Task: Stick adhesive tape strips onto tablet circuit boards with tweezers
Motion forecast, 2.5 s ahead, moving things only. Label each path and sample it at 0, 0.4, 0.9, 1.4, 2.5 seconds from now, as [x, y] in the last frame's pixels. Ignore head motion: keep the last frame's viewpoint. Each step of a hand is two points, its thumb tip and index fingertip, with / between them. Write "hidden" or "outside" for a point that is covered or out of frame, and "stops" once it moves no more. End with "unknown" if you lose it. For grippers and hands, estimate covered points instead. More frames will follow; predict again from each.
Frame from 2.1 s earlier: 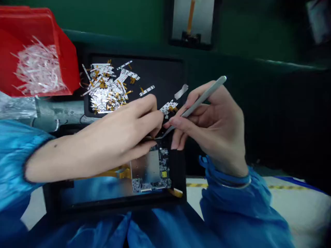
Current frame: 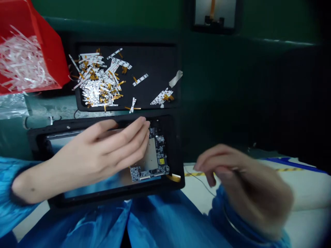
metal tweezers: [235, 169] [210, 183] [188, 196] [186, 197] [169, 195]
open tablet in black foam holder: [110, 162] [109, 171] [108, 175] [109, 169] [106, 169]
left hand: [121, 144]/[147, 139] [130, 145]/[146, 136] [133, 145]/[148, 134] [160, 163]/[158, 169] [141, 171]/[150, 173]
right hand: [207, 163]/[202, 172] [180, 184]/[176, 184] [179, 181]/[176, 180] [170, 177]/[170, 182] [168, 182]/[162, 181]

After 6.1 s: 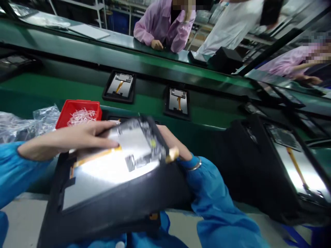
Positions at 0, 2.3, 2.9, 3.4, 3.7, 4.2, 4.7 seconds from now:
metal tweezers: hidden [148, 162] [152, 151] [156, 141] stops
open tablet in black foam holder: [114, 176] [108, 188] [111, 186] [113, 188] [114, 184] [116, 184] [112, 189]
right hand: [138, 135]/[139, 133] [146, 155]/[139, 158] [146, 160]/[137, 158] [148, 143]/[155, 143] [145, 147]/[156, 143] stops

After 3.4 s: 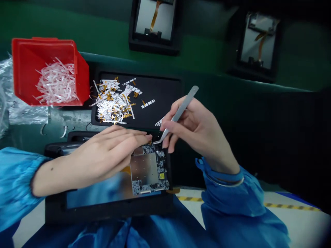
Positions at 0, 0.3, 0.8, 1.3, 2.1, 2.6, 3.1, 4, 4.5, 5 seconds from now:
metal tweezers: [177, 115] [178, 115] [178, 116] [179, 115] [179, 115] [178, 116] [180, 114] [206, 184] [193, 214] [177, 228]
open tablet in black foam holder: [111, 180] [110, 179] [114, 178] [110, 179] [110, 179] [110, 179] [109, 178] [110, 178] [109, 175] [106, 171]
left hand: [131, 152]/[149, 142] [137, 140]/[148, 137] [152, 141]/[148, 134] [129, 165]/[143, 154] [132, 163]/[147, 148] [131, 162]/[147, 146] [132, 163]/[147, 150] [129, 153]/[146, 146] [161, 188]/[152, 180] [165, 180]/[159, 180]
right hand: [162, 119]/[173, 118] [157, 126]/[175, 117] [158, 126]/[177, 117] [156, 128]/[177, 117] [154, 129]/[176, 117] [157, 128]/[179, 117] [156, 126]/[177, 118] [196, 185]/[183, 185] [170, 193]/[172, 201] [168, 201]/[164, 200]

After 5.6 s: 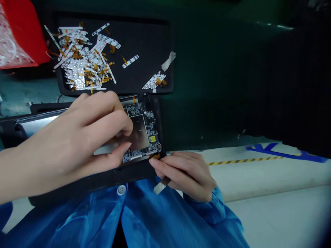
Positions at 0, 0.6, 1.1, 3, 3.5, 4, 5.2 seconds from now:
metal tweezers: [163, 183] [165, 178] [167, 159] hidden hidden hidden hidden
open tablet in black foam holder: hidden hidden hidden [91, 2] hidden [66, 133] [83, 157]
left hand: [127, 141]/[124, 137] [131, 148]/[139, 145] [134, 154]/[145, 154] outside unknown
right hand: [159, 165]/[154, 161] [158, 161]/[152, 160] [154, 154]/[159, 158] outside unknown

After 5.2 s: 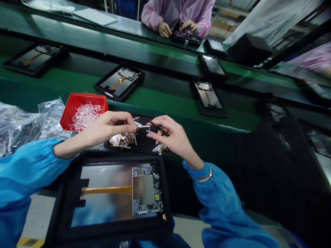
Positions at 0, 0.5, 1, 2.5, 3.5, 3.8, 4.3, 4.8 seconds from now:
metal tweezers: hidden hidden hidden [171, 160] [169, 148] stops
open tablet in black foam holder: [111, 196] [111, 196] [111, 196] [114, 195] [115, 199] [116, 197] [117, 195] [119, 194]
white adhesive strip with orange tab: [142, 126] [146, 134] [145, 163] [140, 166] [152, 167] hidden hidden hidden
left hand: [139, 129]/[133, 134] [133, 139]/[124, 147] unknown
right hand: [146, 136]/[149, 128] [148, 141]/[140, 143] [155, 163]/[148, 165] [161, 166]/[153, 157] [158, 151]/[167, 152] [154, 158]/[168, 149] [156, 155]/[169, 149] [158, 151]/[170, 149]

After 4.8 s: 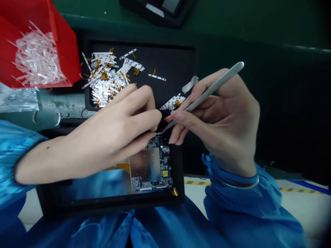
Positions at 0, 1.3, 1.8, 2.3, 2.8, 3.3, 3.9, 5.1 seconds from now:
metal tweezers: [202, 98] [203, 99] [211, 100] [209, 182] [208, 236] [190, 220] [175, 223] [184, 196]
open tablet in black foam holder: [110, 174] [108, 171] [108, 171] [107, 172] [106, 176] [102, 166] [103, 167] [102, 162]
left hand: [156, 127]/[149, 133] [129, 154]/[151, 142] [128, 156]/[150, 144] [120, 153]/[146, 145] [132, 151]/[153, 141] [169, 183]/[161, 180] [138, 179]/[133, 174] [147, 203]/[155, 193]
right hand: [167, 109]/[193, 102] [166, 114]/[196, 104] [177, 112]/[205, 106] unknown

